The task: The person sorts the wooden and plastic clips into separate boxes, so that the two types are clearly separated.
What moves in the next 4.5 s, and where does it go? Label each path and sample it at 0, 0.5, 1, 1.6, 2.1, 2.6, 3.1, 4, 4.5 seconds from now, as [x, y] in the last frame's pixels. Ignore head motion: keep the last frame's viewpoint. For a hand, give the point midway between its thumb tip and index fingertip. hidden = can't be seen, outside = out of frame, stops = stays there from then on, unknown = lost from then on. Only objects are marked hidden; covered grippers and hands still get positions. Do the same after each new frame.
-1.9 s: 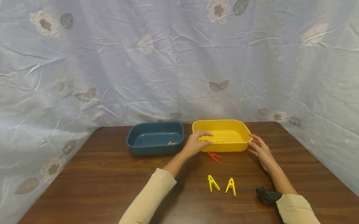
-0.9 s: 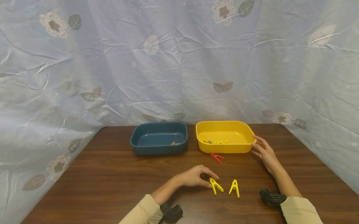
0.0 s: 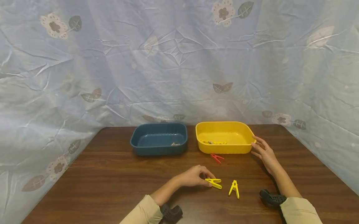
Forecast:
yellow plastic clip: [214, 182] [214, 180] [216, 171] [218, 152] [217, 139] [219, 139] [219, 139] [219, 142] [219, 142]
left hand: [212, 182] [213, 180] [216, 171] [217, 152] [217, 140] [219, 138] [217, 138] [217, 137] [217, 135]

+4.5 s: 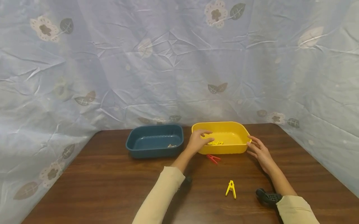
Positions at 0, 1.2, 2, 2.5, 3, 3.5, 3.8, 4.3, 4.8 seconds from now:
yellow plastic clip: [231, 188] [231, 188] [232, 190] [233, 189] [233, 186] [230, 177] [226, 170] [217, 158] [212, 144]
left hand: [213, 136] [231, 184] [231, 188] [230, 188] [230, 184] [227, 176] [223, 169] [214, 157] [210, 144]

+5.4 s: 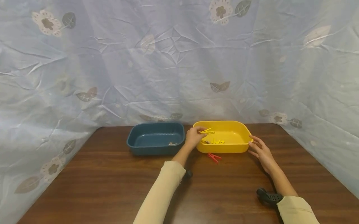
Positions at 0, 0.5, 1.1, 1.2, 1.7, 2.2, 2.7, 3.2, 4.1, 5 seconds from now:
yellow plastic clip: [206, 132] [204, 132] [206, 134] [206, 134] [209, 140] stops
left hand: [205, 131] [203, 132] [204, 133] [204, 134] [203, 132] [204, 132] [211, 143] [213, 156] [213, 160] [214, 159]

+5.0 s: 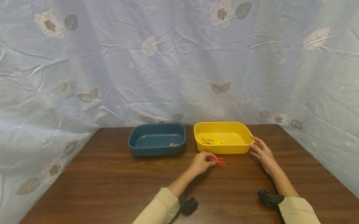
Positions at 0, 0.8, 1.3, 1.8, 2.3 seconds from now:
red plastic clip: [218, 161] [220, 155] [216, 146] [209, 132] [207, 135]
left hand: [215, 160] [217, 155] [214, 146] [206, 133] [205, 135]

